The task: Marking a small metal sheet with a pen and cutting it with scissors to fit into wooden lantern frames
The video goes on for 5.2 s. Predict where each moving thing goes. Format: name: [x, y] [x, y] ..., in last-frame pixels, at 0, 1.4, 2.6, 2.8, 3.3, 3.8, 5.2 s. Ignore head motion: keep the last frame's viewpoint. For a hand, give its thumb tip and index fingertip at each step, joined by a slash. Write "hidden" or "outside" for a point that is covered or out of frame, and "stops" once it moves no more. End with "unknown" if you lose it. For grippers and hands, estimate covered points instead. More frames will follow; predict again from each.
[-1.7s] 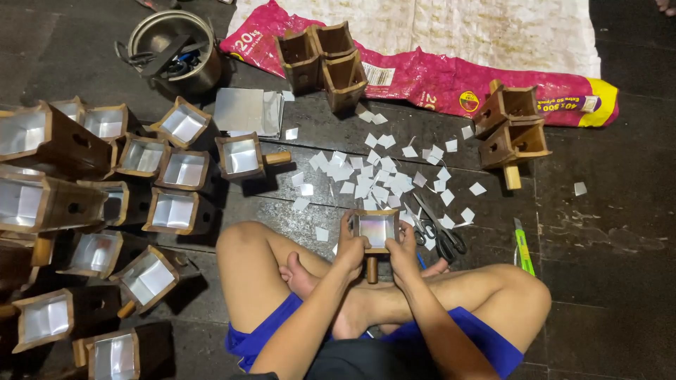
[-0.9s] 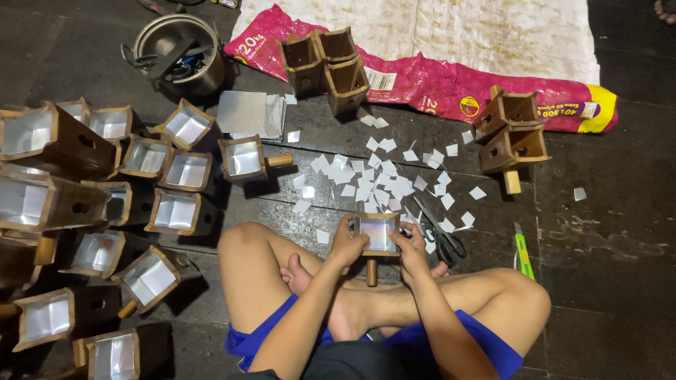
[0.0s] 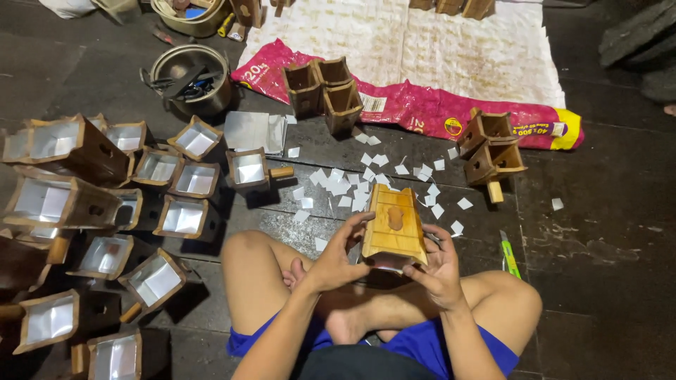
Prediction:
wooden lantern frame with metal lining: [393, 227] [419, 216] [396, 176] [390, 176] [415, 188] [383, 208] [387, 199]
left hand: [374, 268]/[372, 210] [389, 221]/[382, 201] [387, 201]/[349, 150] [407, 228]/[386, 163] [378, 220]/[356, 159] [356, 221]/[367, 164] [398, 216]/[354, 162]
right hand: [399, 271]/[424, 223] [420, 271]/[415, 261] [393, 229]/[383, 235] [389, 223]/[377, 230] [405, 231]/[406, 207] [399, 246]/[400, 218] [414, 190]/[416, 179]

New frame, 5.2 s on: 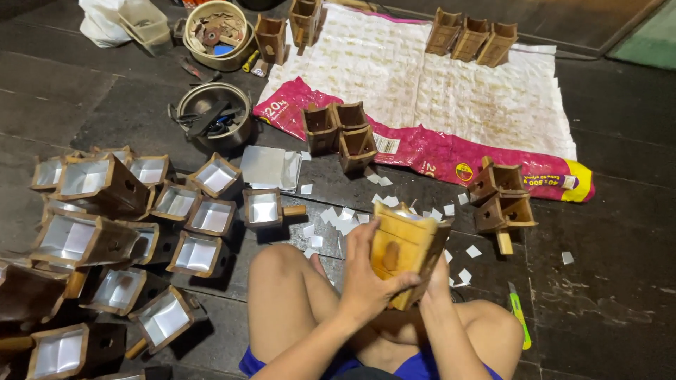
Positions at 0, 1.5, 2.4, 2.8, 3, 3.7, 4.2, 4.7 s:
wooden lantern frame with metal lining: [407, 254] [181, 194] [174, 209] stops
unlined wooden lantern frame: [357, 149] [357, 149] [357, 149] [357, 149] [357, 149] [374, 145] [409, 210] [404, 268]
left hand: [421, 280]/[378, 220] [205, 214]/[168, 210] [331, 273]/[325, 257] [413, 278]/[418, 266] [396, 227]/[400, 217] [369, 168]/[368, 156] [404, 229]/[398, 223] [381, 261]/[379, 245]
right hand: [433, 244]/[435, 233] [439, 274]/[437, 270] [454, 300]/[458, 293] [422, 373]/[434, 350] [429, 373]/[436, 361] [442, 250]/[448, 242] [427, 225]/[429, 220] [412, 263]/[408, 242]

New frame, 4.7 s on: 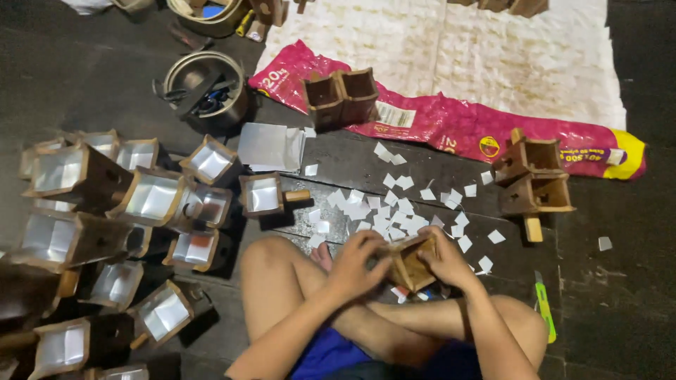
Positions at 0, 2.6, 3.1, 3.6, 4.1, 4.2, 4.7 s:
unlined wooden lantern frame: [414, 264] hidden hidden [407, 309] [418, 278] [422, 277] [416, 277]
square metal sheet: [263, 145] [281, 155] [374, 231] [451, 349] [482, 306] [474, 307] [432, 313]
left hand: [387, 260]/[384, 241] [279, 123]/[277, 111] [351, 197]/[348, 187] [394, 288]/[388, 274] [407, 298]/[394, 244] [407, 298]/[398, 242] [391, 293]/[395, 238]

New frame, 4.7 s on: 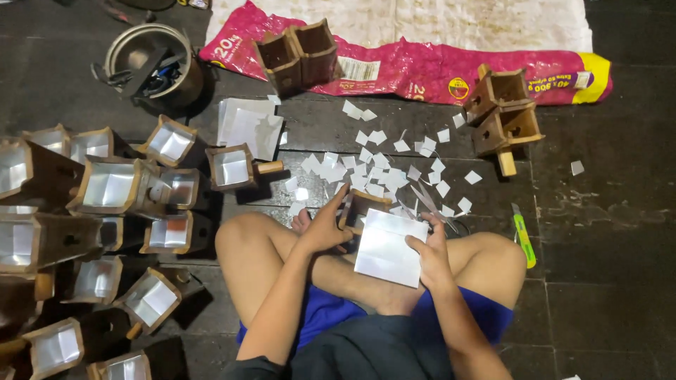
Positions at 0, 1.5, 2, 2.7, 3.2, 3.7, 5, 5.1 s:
square metal sheet: [391, 248] [300, 102] [322, 171] [343, 234] [355, 242] [366, 245] stops
blue pen: hidden [415, 251] [415, 251] [415, 251] [418, 219] [421, 193] [393, 215] [391, 214]
left hand: [349, 237]/[347, 184] [243, 62]/[212, 28] [286, 56]/[259, 27] [328, 214]/[317, 188] [339, 226]/[333, 213] [352, 227]/[341, 215] [352, 223]/[345, 209] [351, 222]/[344, 210]
right hand: [405, 238]/[425, 213] [349, 315]/[343, 312] unknown

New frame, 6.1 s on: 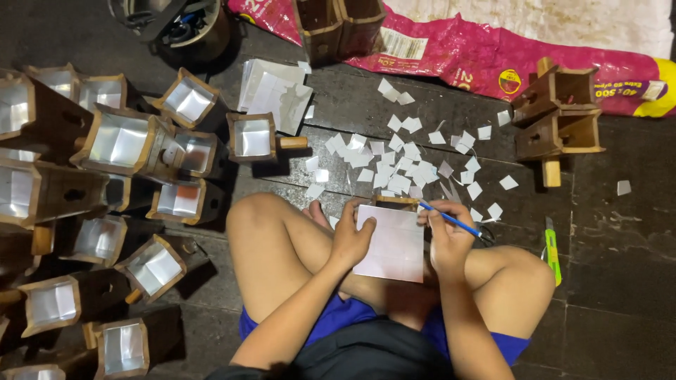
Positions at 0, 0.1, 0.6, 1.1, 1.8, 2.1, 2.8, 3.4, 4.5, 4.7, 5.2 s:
right hand: [430, 208]/[435, 208] [432, 210]/[443, 211] [421, 219]/[429, 221] stops

